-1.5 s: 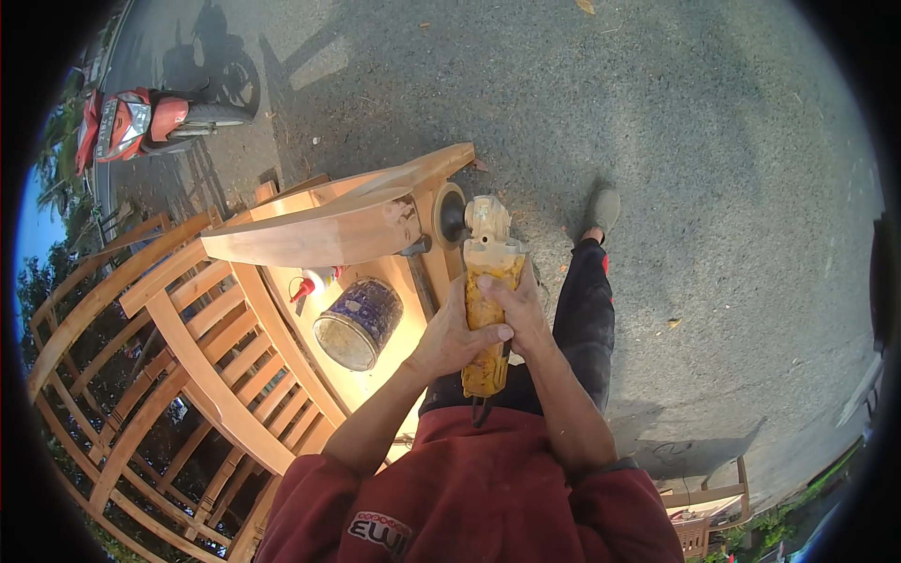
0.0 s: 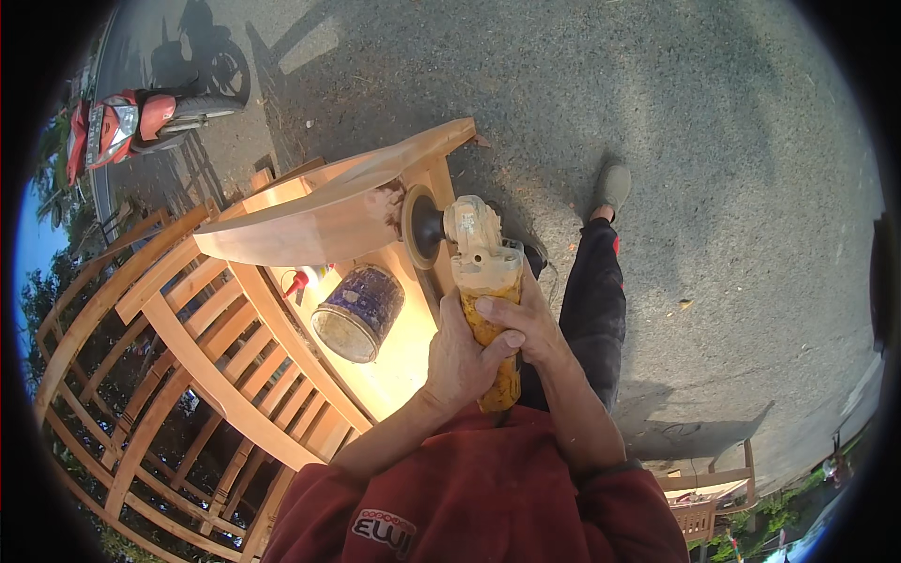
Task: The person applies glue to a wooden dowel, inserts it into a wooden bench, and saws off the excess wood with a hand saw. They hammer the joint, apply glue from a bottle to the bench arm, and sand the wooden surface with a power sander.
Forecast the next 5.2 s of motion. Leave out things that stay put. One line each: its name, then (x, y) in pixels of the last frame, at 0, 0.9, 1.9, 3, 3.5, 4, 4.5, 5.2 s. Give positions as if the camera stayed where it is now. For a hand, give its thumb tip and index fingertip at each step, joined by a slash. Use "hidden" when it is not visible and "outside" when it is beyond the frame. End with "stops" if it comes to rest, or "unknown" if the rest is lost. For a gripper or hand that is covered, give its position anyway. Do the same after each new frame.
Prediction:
yellow angle grinder with sanding disc: (489, 298) (491, 273) (493, 280) (495, 278) (485, 274) (491, 260) (486, 251) (489, 260)
left hand: (520, 330)/(471, 290) (513, 301)/(477, 261) (519, 306)/(479, 272) (524, 343)/(493, 273) (517, 328)/(475, 261) (524, 294)/(477, 259) (519, 271)/(473, 242) (509, 308)/(476, 254)
right hand: (483, 305)/(488, 252) (485, 261)/(490, 228) (489, 280)/(488, 230) (482, 300)/(508, 230) (467, 302)/(494, 230) (490, 260)/(486, 215) (483, 236)/(474, 208) (471, 285)/(495, 218)

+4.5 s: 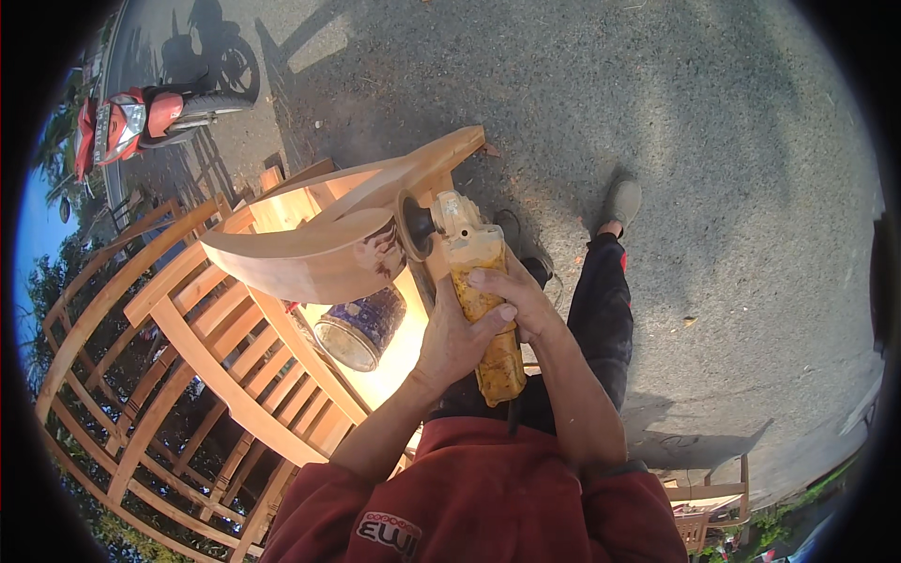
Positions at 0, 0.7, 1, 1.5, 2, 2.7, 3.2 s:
yellow angle grinder with sanding disc: (480, 286) (478, 304) (481, 296) (477, 283) (574, 311) (523, 299) (609, 296)
left hand: (511, 308)/(468, 273) (493, 357)/(468, 293) (502, 323)/(470, 288) (506, 299)/(464, 271) (354, 259)/(298, 232) (319, 208)/(297, 189) (319, 201)/(308, 186)
right hand: (475, 275)/(471, 238) (458, 332)/(488, 259) (472, 302)/(484, 248) (475, 267)/(471, 235) (605, 271)/(558, 278) (530, 245)/(488, 278) (629, 252)/(582, 277)

